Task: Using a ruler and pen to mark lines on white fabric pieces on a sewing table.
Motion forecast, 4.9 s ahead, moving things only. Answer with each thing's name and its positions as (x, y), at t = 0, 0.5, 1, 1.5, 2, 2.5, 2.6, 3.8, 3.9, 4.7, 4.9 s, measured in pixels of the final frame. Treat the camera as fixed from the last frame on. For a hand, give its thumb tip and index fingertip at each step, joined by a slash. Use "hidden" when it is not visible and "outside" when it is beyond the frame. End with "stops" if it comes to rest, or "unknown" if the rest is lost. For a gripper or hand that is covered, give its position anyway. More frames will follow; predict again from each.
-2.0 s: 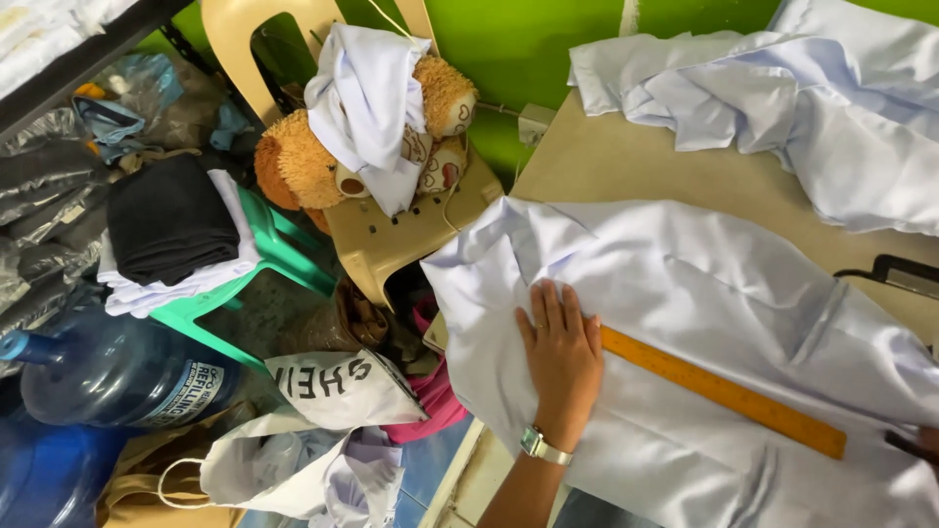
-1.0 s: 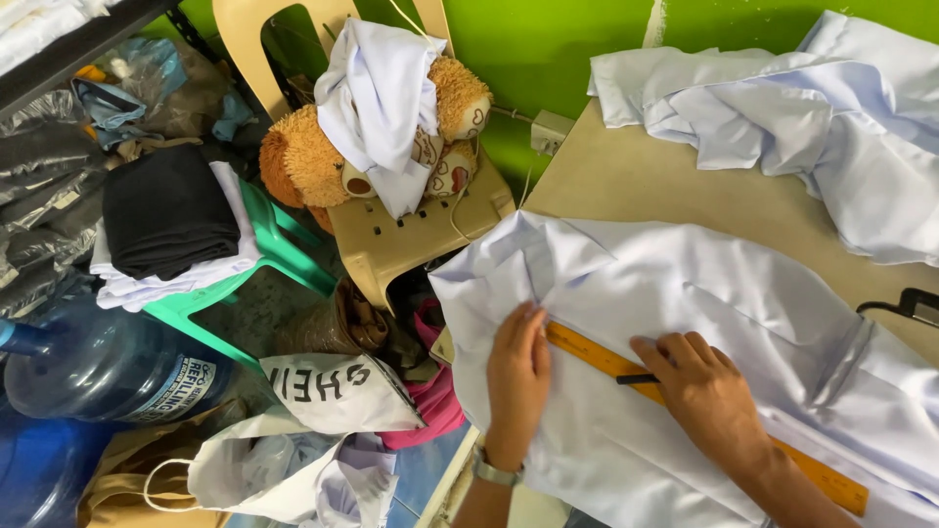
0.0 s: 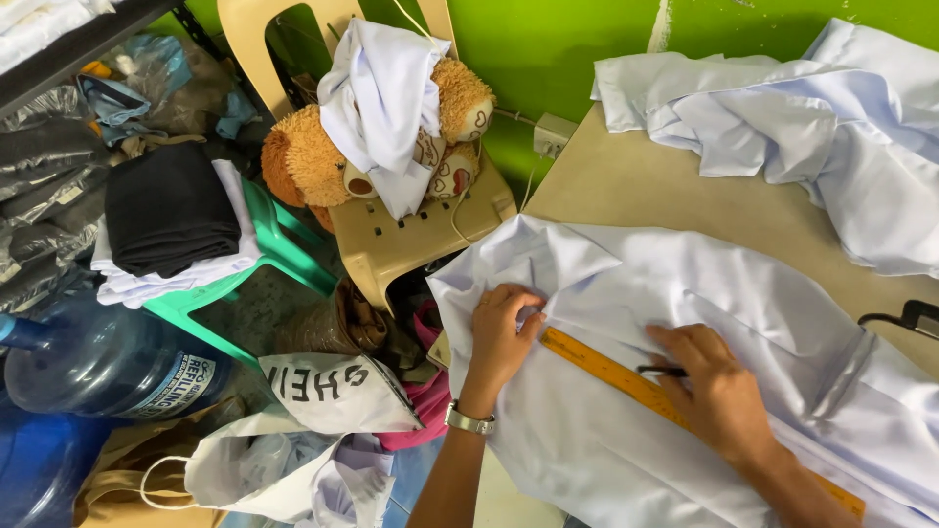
orange ruler: (690, 418) (693, 419) (685, 417) (685, 421) (681, 424) (677, 423) (668, 430) (643, 422) stops
black pen: (671, 371) (576, 346) (573, 352) (573, 358) (569, 354) (565, 353) (569, 352) (586, 313) (582, 312) (595, 287) (606, 262)
left hand: (541, 314)/(540, 307) (539, 310)/(534, 307) (534, 294)/(532, 296) (546, 305)/(537, 305) (494, 289)/(486, 286) (474, 308)/(468, 299) (467, 308)/(463, 300) (550, 361)/(546, 332) stops
right hand: (661, 365)/(651, 331) (583, 326)/(575, 324) (586, 330)/(570, 327) (583, 342)/(558, 326) (586, 351)/(554, 322) (580, 350)/(548, 320) (573, 357)/(545, 321) (561, 307)/(564, 315) (556, 309)/(566, 317) (571, 278)/(577, 288) (587, 252)/(580, 255)

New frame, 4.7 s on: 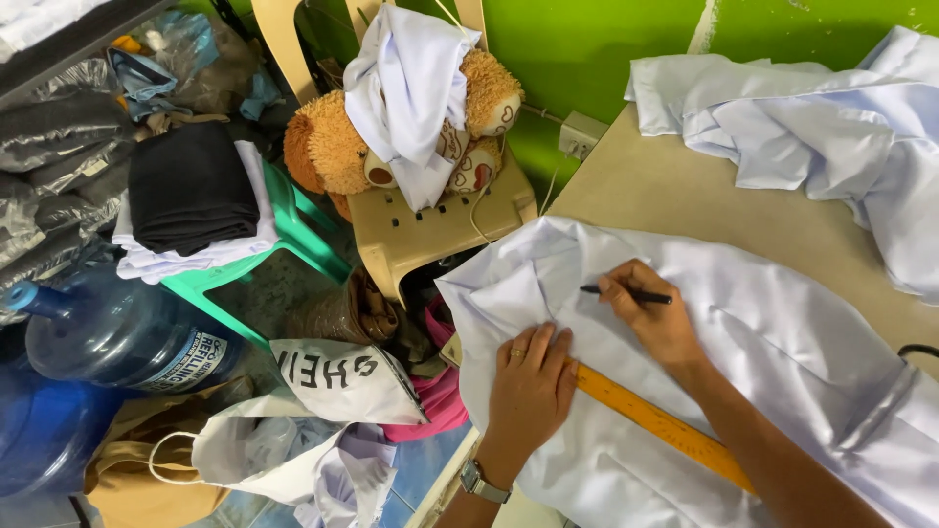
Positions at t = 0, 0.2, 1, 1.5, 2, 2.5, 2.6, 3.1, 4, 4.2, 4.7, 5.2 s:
black pen: (628, 293) (642, 268) (608, 318) (608, 319) (671, 309) (806, 206) (819, 249) (894, 496) (811, 513) (794, 509) (786, 518) (724, 445)
left hand: (571, 361)/(567, 335) (573, 360)/(570, 334) (574, 359)/(577, 334) (572, 361)/(577, 336) (568, 369)/(571, 343) (562, 372)/(566, 346) (565, 372)/(567, 346) (558, 370)/(565, 341) (553, 360)/(558, 331) (555, 363)/(559, 333) (556, 365)/(557, 334) (609, 385)/(561, 335)
right hand: (604, 283)/(608, 293) (623, 257)/(614, 259) (578, 314)/(598, 326) (576, 315)/(598, 328) (649, 320)/(640, 338) (806, 224)/(812, 217) (757, 321)/(767, 310) (914, 492)/(909, 499) (783, 517)/(802, 498) (762, 515)/(782, 491) (751, 523)/(770, 503) outside/(929, 443)

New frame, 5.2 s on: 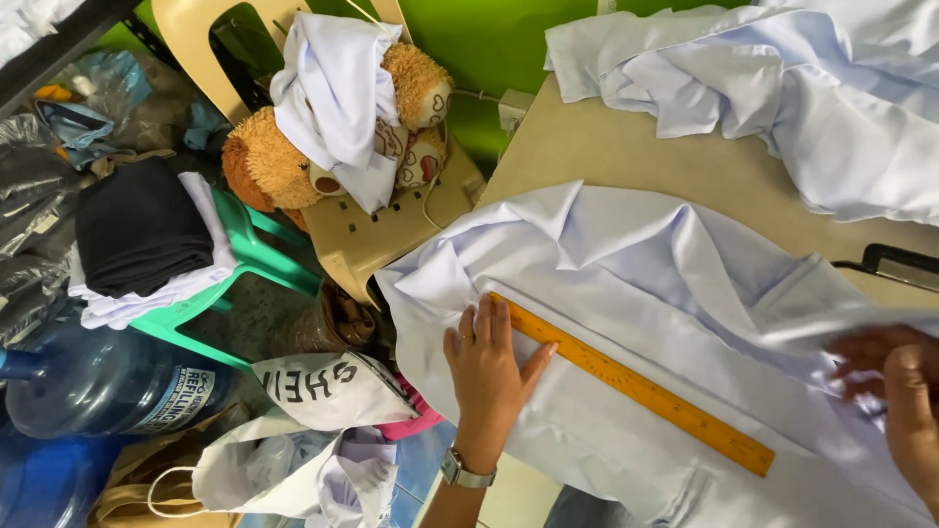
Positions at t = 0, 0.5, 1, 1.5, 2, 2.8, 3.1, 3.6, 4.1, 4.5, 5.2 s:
black pen: (666, 380) (593, 319) (584, 321) (581, 322) (698, 357) (674, 365) (669, 364) (663, 363) (663, 365) (734, 381) (751, 403)
left hand: (551, 343)/(501, 304) (560, 347)/(498, 302) (554, 345)/(513, 303) stops
right hand: (892, 352)/(848, 344) (568, 314)/(583, 324) (557, 313)/(582, 328) (556, 312)/(582, 330) (659, 342)/(676, 357) (640, 358)/(649, 363) (636, 357)/(644, 362) (632, 355)/(640, 361) (634, 357)/(640, 362) (692, 370)/(704, 383) (710, 392)/(721, 403)

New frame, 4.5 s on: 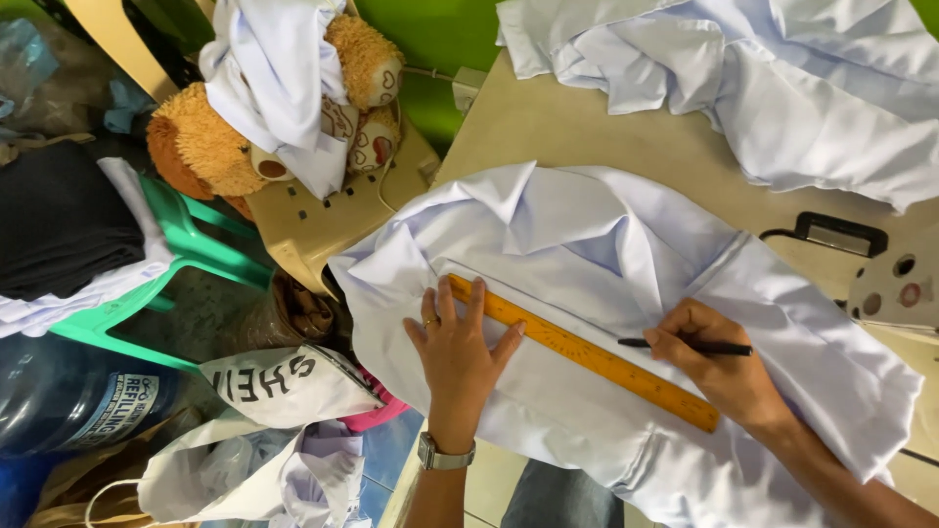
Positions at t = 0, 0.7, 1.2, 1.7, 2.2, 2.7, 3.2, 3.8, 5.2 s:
orange ruler: (578, 349) (578, 349) (578, 349) (578, 349) (578, 349) (584, 351) (704, 379) (698, 333) (760, 449)
black pen: (687, 346) (702, 366) (708, 369) (697, 371) (700, 374) (707, 404) (836, 453) (829, 442) outside
white collared shirt: (602, 326) (602, 326) (602, 326) (602, 326) (602, 326) (602, 326) (602, 326) (637, 354) (608, 322)
left hand: (522, 324)/(479, 282) (523, 327)/(480, 285) (523, 324)/(480, 283) (524, 324)/(481, 283) (523, 324)/(481, 280) (524, 327)/(482, 280) (522, 325)/(481, 279) (532, 315)/(502, 270) (677, 425)/(668, 375)
right hand: (648, 338)/(659, 350) (665, 359)/(676, 368) (671, 359)/(680, 368) (664, 361)/(674, 367) (664, 360)/(685, 374) (677, 396)/(679, 388) (803, 459)/(820, 434) (818, 416)/(813, 399) outside/(869, 516)

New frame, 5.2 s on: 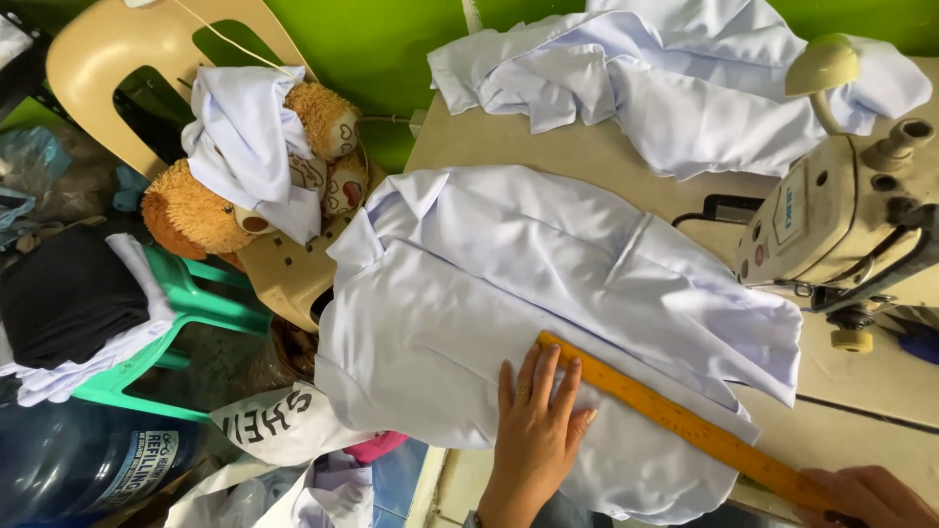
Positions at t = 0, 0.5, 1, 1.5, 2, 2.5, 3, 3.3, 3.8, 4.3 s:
black pen: (845, 519) (835, 510) (814, 474) (691, 379) (655, 363) (648, 366) (775, 403) (751, 419) (803, 411) (739, 417)
right hand: (805, 507)/(800, 474) (798, 502)/(794, 457) (851, 451)/(798, 451) (654, 373)/(657, 373) (624, 355)/(629, 361) (619, 357)/(625, 364) (732, 388)/(739, 396) (715, 407)/(722, 413) (763, 397)/(761, 402) (704, 406)/(712, 415)

